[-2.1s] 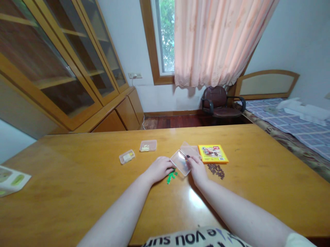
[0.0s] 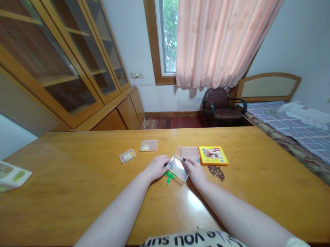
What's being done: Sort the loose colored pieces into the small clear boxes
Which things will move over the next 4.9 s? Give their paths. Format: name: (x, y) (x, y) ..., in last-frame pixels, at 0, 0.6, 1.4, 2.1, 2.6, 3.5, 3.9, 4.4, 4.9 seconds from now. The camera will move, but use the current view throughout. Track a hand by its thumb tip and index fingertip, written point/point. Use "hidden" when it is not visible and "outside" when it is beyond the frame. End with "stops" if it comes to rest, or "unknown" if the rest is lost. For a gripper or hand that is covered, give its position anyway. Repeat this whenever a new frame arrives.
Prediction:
clear plastic box with hinged lid: (180, 165) (179, 166) (181, 165) (185, 159) (184, 159) (183, 161) (182, 162) (182, 162) (180, 165)
right hand: (184, 161)/(182, 163) (183, 161)/(182, 165) (184, 160)/(184, 165) (189, 157)/(187, 157) (189, 157)/(186, 158) (188, 158)/(186, 159) (187, 158)/(185, 158) (187, 158)/(185, 159) (184, 160)/(183, 162)

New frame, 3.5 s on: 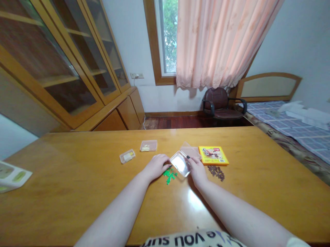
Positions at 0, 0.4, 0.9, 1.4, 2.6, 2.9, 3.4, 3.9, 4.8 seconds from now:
clear plastic box with hinged lid: (183, 161) (182, 162) (182, 162) (180, 165) (175, 172) (175, 172) (177, 168) stops
right hand: (187, 158)/(185, 159) (187, 159)/(185, 159) (186, 159)/(185, 160) (184, 160)/(183, 163) (179, 165)/(177, 168) (179, 165)/(176, 169) (182, 163)/(181, 166) stops

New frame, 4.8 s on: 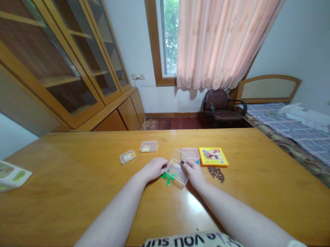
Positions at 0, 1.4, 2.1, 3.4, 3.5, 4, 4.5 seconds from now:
clear plastic box with hinged lid: (178, 168) (177, 170) (177, 172) (175, 176) stops
right hand: (182, 164)/(181, 166) (181, 164)/(180, 167) (181, 165)/(179, 167) (178, 167)/(176, 171) stops

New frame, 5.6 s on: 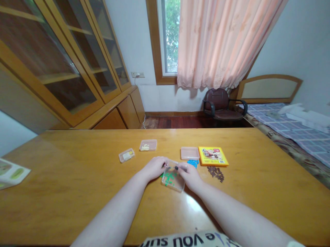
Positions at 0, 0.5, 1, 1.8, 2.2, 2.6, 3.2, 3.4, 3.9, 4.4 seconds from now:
clear plastic box with hinged lid: (174, 176) (176, 171) (176, 171) (181, 163) (183, 162) (184, 161) (180, 164) (181, 164) (185, 159) (184, 159)
pile of small green pieces: (168, 178) (168, 178) (168, 178) (168, 178) (168, 178) (168, 178) (168, 178) (168, 178) (163, 173) (157, 169)
left hand: (168, 167)/(167, 169) (167, 164)/(167, 166) (170, 168)/(168, 169) (167, 169)/(167, 169) (166, 168)/(166, 169) (168, 168)/(167, 167) (164, 156)/(165, 157) (172, 166)/(174, 156) (187, 205)/(182, 177) (174, 174)/(166, 160)
right hand: (177, 168)/(175, 171) (180, 164)/(178, 167) (180, 163)/(179, 167) (185, 158)/(183, 161) (188, 157)/(186, 160) (188, 157)/(187, 160) (185, 158)/(184, 163) (185, 158)/(184, 162) (189, 156)/(187, 157) (189, 155)/(187, 158)

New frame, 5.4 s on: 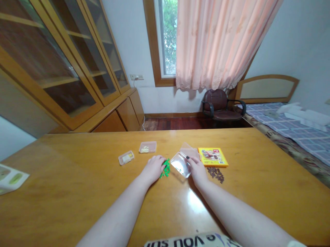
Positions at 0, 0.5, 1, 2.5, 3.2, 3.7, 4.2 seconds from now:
clear plastic box with hinged lid: (183, 162) (183, 162) (180, 167) (179, 170) (182, 163) stops
left hand: (165, 165)/(167, 162) (165, 160)/(166, 161) (172, 167)/(174, 166) (173, 169)/(177, 166) (170, 167)/(171, 164) (171, 169)/(170, 167) (168, 168)/(169, 166)
right hand: (188, 158)/(185, 162) (187, 158)/(185, 161) (183, 161)/(182, 165) (182, 163)/(182, 166) (187, 159)/(185, 161) stops

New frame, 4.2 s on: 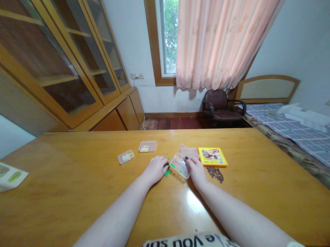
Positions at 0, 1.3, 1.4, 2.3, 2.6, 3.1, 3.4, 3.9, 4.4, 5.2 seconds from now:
clear plastic box with hinged lid: (182, 163) (180, 165) (180, 165) (179, 166) (178, 167) (178, 168) (177, 169) (178, 169) (177, 169) (180, 166)
right hand: (186, 158)/(185, 162) (184, 160)/(183, 163) (184, 160)/(183, 163) (183, 161)/(182, 164) (183, 161)/(182, 165) (182, 163)/(181, 165) (181, 163)/(180, 165) (181, 163)/(180, 165) (181, 163)/(179, 165) (185, 160)/(183, 163)

